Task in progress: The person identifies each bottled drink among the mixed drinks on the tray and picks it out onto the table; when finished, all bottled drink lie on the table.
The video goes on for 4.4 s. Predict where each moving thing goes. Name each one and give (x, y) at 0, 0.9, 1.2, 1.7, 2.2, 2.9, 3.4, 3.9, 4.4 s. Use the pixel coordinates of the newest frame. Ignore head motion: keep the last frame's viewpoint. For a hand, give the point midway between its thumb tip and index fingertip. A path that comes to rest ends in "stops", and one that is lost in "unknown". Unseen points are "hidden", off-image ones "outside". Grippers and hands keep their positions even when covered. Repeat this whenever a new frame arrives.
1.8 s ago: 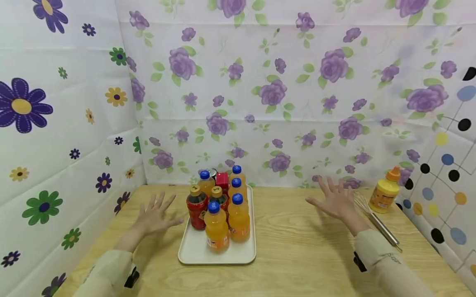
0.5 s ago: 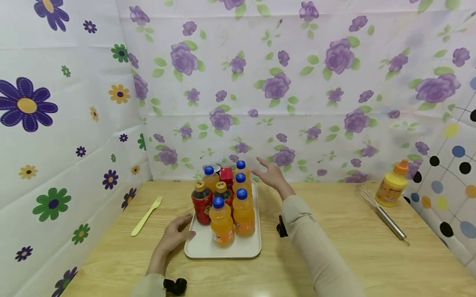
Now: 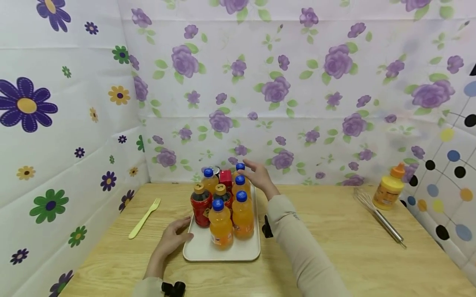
orange soda bottle with blue cap: (244, 175) (245, 174) (249, 172) (288, 167) (324, 177) (337, 182) stops
right hand: (237, 165) (239, 166) (248, 155) (286, 147) (324, 156) (337, 161) (337, 160) (319, 149) (266, 169)

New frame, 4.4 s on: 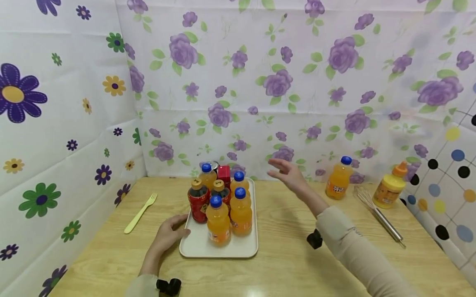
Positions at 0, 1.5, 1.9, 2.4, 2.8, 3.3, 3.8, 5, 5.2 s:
orange soda bottle with blue cap: (241, 186) (241, 187) (241, 187) (241, 185) (253, 184) (287, 183) (310, 182) (313, 181) (313, 180)
right hand: (266, 165) (234, 177) (234, 178) (236, 173) (252, 165) (286, 161) (308, 160) (314, 161) (313, 160)

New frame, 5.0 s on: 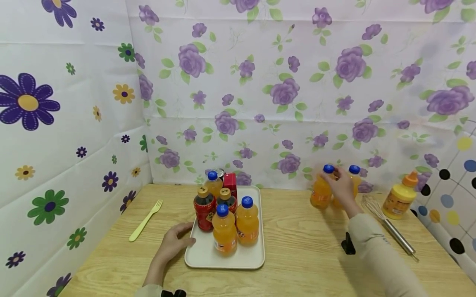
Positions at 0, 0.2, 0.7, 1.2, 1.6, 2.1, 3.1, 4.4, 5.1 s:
orange soda bottle with blue cap: (248, 224) (248, 224) (248, 224) (248, 224) (248, 224) (248, 223) (252, 212) (297, 191) (295, 190)
right hand: (321, 168) (321, 168) (309, 165) (269, 186) (241, 200) (239, 204) (248, 190) (295, 172) (295, 168)

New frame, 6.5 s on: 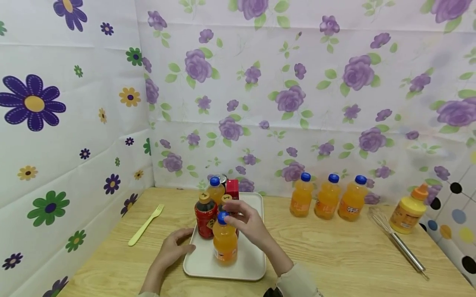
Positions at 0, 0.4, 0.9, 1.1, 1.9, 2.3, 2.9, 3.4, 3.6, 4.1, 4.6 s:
orange soda bottle with blue cap: (225, 241) (225, 241) (227, 242) (229, 242) (253, 224) (288, 209) (342, 212) (365, 219) (369, 221) stops
right hand: (223, 208) (215, 217) (217, 219) (219, 219) (247, 200) (284, 186) (337, 186) (365, 194) (372, 195) (375, 197) (370, 195)

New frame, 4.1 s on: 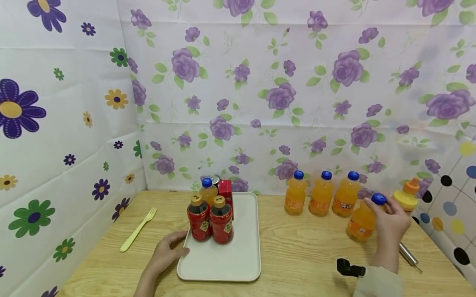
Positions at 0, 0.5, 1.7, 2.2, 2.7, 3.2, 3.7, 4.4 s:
right hand: (367, 193) (362, 191) (355, 176) (304, 174) (260, 182) (231, 186) (214, 200) (214, 201)

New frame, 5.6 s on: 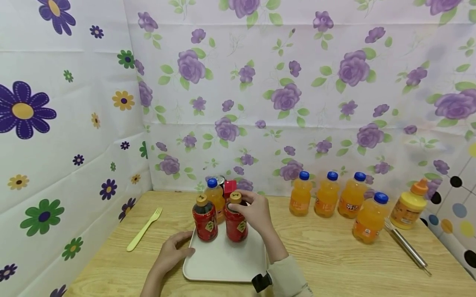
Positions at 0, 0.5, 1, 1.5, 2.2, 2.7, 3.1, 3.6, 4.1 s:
red-labeled tea bottle with gold cap: (237, 220) (262, 211) (294, 209) (323, 213) (343, 220) (343, 221) (342, 221) (338, 224) (338, 224)
right hand: (230, 196) (258, 187) (292, 183) (323, 186) (340, 195) (341, 196) (339, 193) (344, 181) (325, 173)

